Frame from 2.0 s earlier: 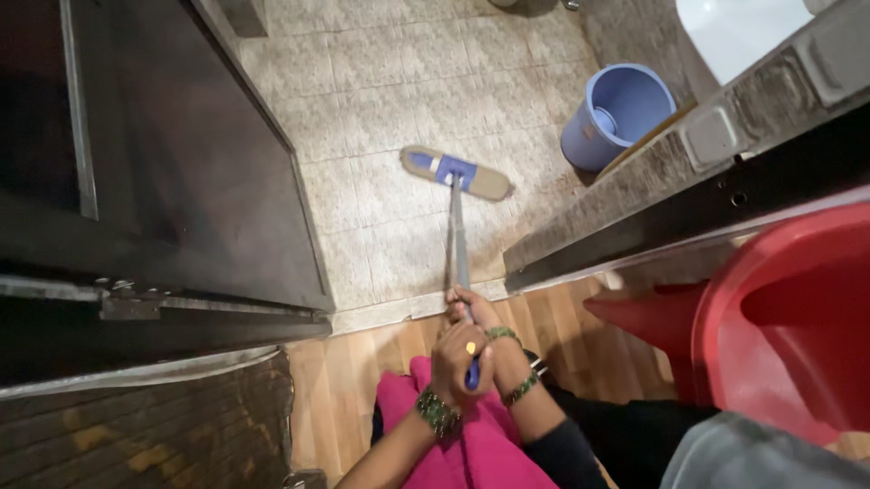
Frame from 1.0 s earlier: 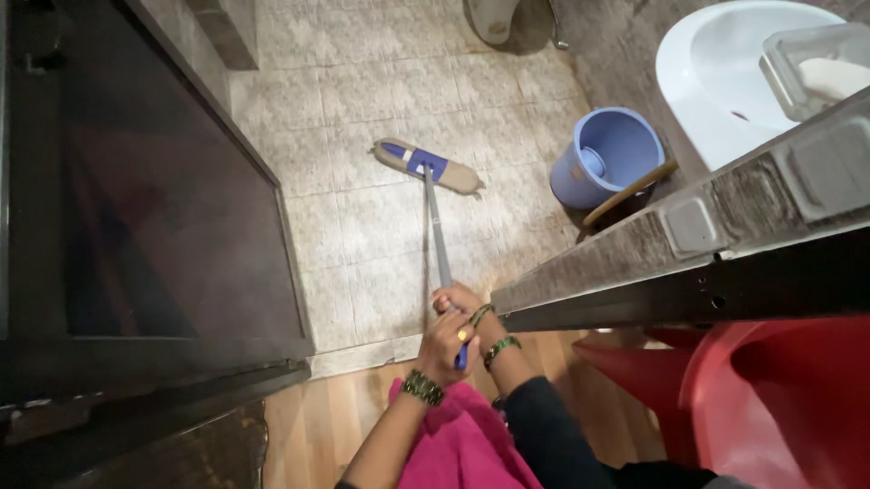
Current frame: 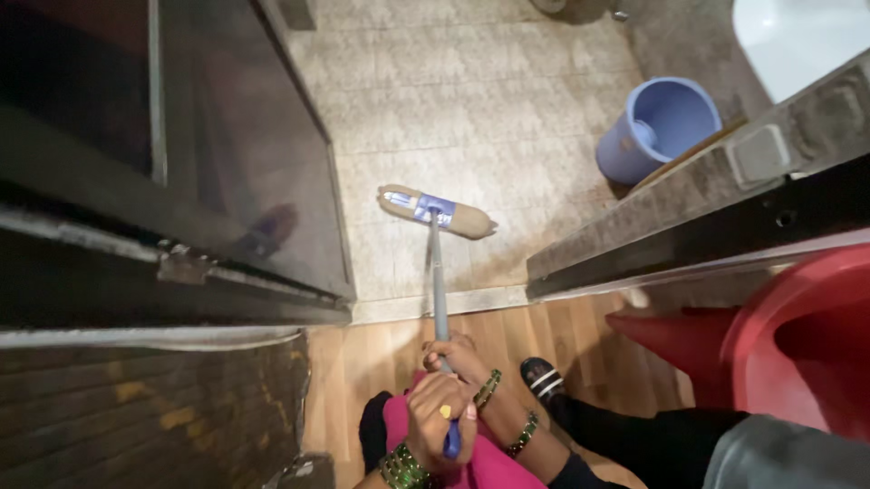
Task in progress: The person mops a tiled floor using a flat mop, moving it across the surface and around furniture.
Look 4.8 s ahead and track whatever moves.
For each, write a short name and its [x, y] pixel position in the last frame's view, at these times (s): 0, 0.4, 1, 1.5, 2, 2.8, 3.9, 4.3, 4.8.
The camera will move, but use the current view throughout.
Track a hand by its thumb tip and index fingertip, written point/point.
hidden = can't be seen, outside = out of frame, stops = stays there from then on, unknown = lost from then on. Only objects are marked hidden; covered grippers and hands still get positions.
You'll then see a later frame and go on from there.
flat mop with gray pole: [438, 269] [444, 203] [455, 130] [402, 276] [385, 314] [405, 130] [455, 278] [472, 163] [483, 141]
left hand: [468, 398]/[468, 398] [508, 319]/[501, 324] [488, 237]/[483, 240] [456, 413]/[454, 412] [424, 476]/outside [448, 226]/[440, 225] [477, 428]/[468, 437] [485, 253]/[483, 258] [501, 253]/[500, 237]
right hand: [427, 347]/[431, 348] [446, 288]/[445, 288] [449, 204]/[450, 209] [418, 327]/[410, 339] [399, 383]/[402, 385] [407, 195]/[419, 196] [433, 343]/[439, 346] [447, 226]/[448, 229] [469, 201]/[468, 214]

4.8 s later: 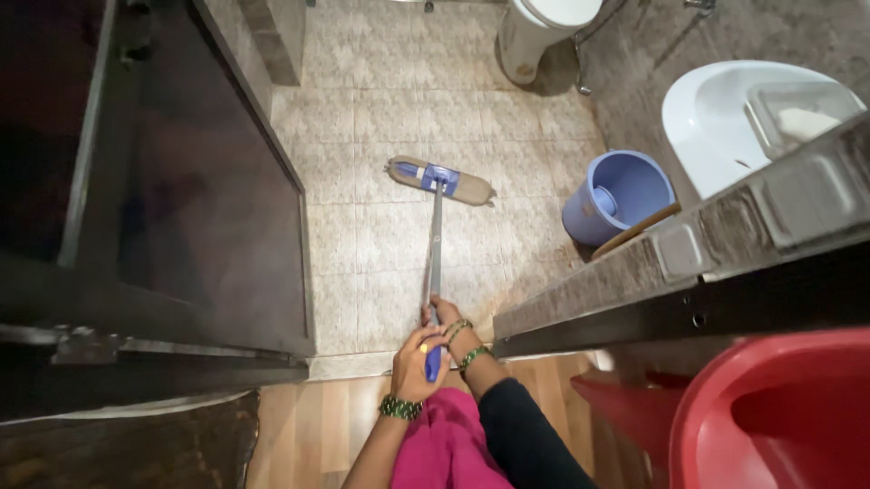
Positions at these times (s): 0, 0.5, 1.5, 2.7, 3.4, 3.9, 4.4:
flat mop with gray pole: [436, 239] [414, 376] [490, 214] [350, 336] [381, 205] [356, 317] [318, 415]
left hand: [445, 354]/[445, 338] outside [478, 307]/[478, 305] outside [418, 291]/[417, 287] [396, 443]/[393, 438] outside
right hand: [426, 291]/[424, 304] [373, 429]/[368, 440] [452, 279]/[454, 285] [340, 425]/[337, 426] [396, 259]/[397, 268] [371, 375]/[368, 380] outside

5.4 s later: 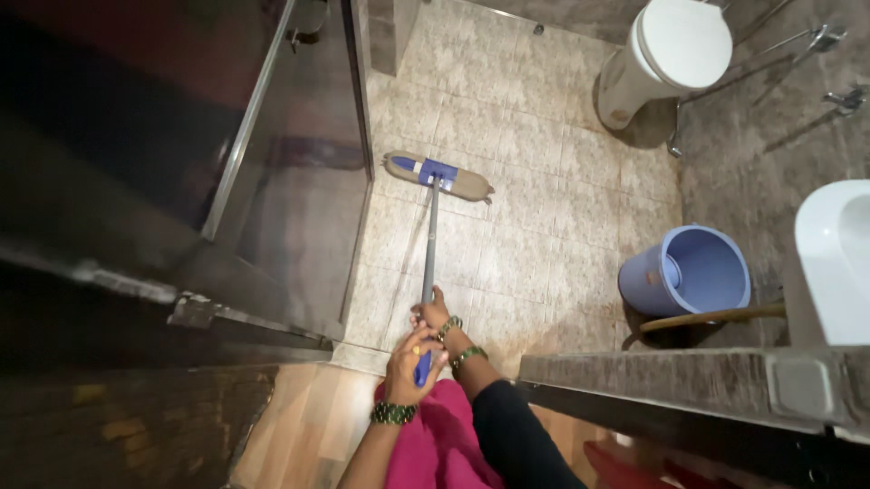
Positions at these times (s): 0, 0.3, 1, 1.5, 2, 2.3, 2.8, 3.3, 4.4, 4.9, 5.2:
flat mop with gray pole: [432, 236] [416, 315] [384, 413] [450, 269] [476, 269] [462, 356] [453, 408] [529, 300] [495, 383] [402, 384] [423, 300]
left hand: [443, 353]/[439, 348] [407, 463]/[403, 450] outside [420, 387]/[421, 386] [488, 402]/[482, 374] outside/[424, 482] outside [478, 403]/[480, 395] outside outside [402, 460]/[403, 455]
right hand: [413, 308]/[435, 285] [386, 378]/[394, 367] outside [412, 343]/[425, 328] [453, 322]/[454, 326] [414, 395]/[415, 397] [368, 455]/[374, 456] [456, 352]/[461, 350] [436, 397]/[432, 408] [344, 474]/[350, 465] [386, 384]/[396, 371]

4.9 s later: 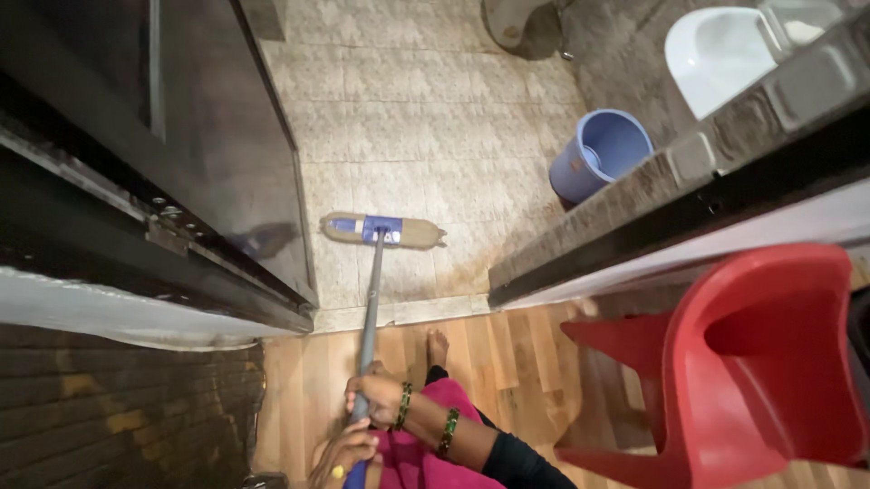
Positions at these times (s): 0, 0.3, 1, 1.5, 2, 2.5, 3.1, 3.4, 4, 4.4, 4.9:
flat mop with gray pole: [374, 293] [371, 212] [397, 140] [397, 179] [392, 197] [421, 281] [428, 350] [407, 263] [374, 122] [426, 194] [489, 313]
left hand: [374, 446]/[369, 444] [387, 342]/[386, 337] [441, 221]/[437, 215] [480, 259]/[473, 231] [440, 282]/[441, 271] [485, 361]/[471, 334] [503, 431]/[490, 433] [468, 356]/[460, 355] [417, 210]/[408, 195] [492, 300]/[485, 276] [540, 416]/[523, 408]
right hand: [344, 386]/[349, 380] [362, 305]/[369, 294] [407, 209]/[417, 202] [456, 257]/[445, 242] [396, 306]/[406, 287] [481, 398]/[473, 401] outside [473, 423]/[485, 443] [392, 207]/[399, 220] [512, 310]/[503, 322] outside

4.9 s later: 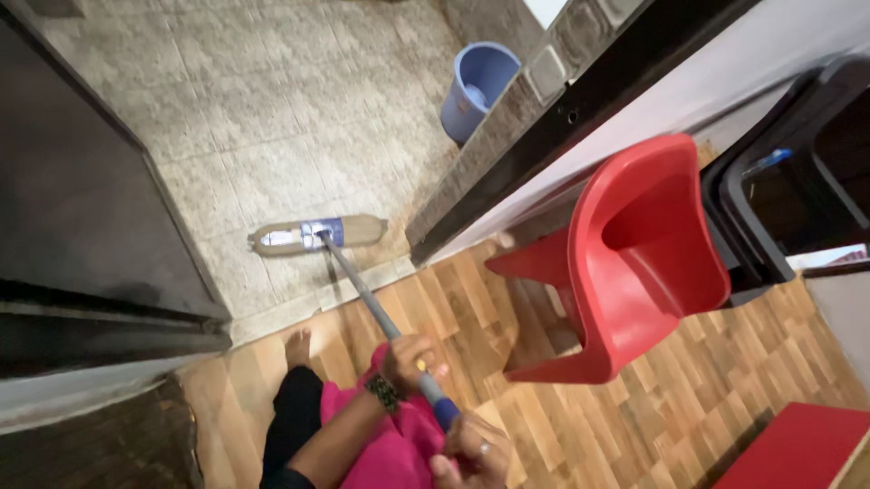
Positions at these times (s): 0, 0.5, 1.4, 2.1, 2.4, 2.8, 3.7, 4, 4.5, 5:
flat mop with gray pole: [363, 289] [297, 160] [325, 161] [376, 201] [354, 104] [332, 66] [346, 266] [318, 263] [239, 169] [202, 139]
left hand: [444, 368]/[426, 367] [352, 249]/[347, 240] [390, 259]/[377, 232] [412, 293]/[403, 288] [381, 188]/[378, 176] [358, 166]/[350, 156] [451, 333]/[428, 324] [415, 323]/[400, 330] [332, 235]/[316, 236] [276, 223]/[267, 221]
right hand: [433, 457]/[448, 456] [332, 285]/[343, 299] [382, 275]/[386, 294] [382, 346]/[403, 361] [354, 210]/[365, 225] [309, 143]/[321, 157] [490, 359]/[493, 360] [454, 370]/[448, 376] [336, 280]/[339, 286] [232, 256]/[236, 247]

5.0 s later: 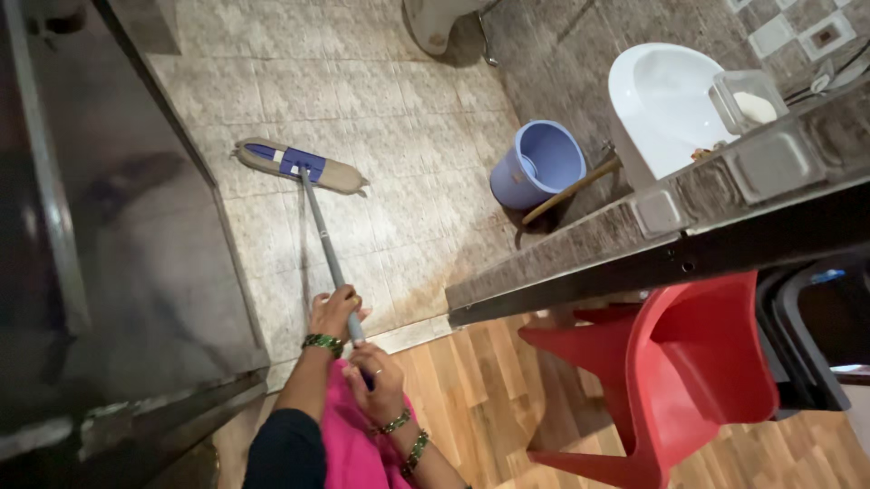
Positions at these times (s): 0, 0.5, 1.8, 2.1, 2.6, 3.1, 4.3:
flat mop with gray pole: [324, 235] [381, 352] [375, 356] [372, 383] [355, 326] [322, 206] [448, 332]
left hand: [365, 312]/[357, 309] [456, 404]/[450, 397] [429, 421]/[417, 408] [404, 432]/[429, 441] [396, 386]/[397, 392] [342, 266]/[346, 275] [465, 433]/[465, 435]
right hand: [346, 365]/[353, 359] [519, 488]/[495, 473] outside outside outside/[424, 458] [339, 329]/[346, 305] outside

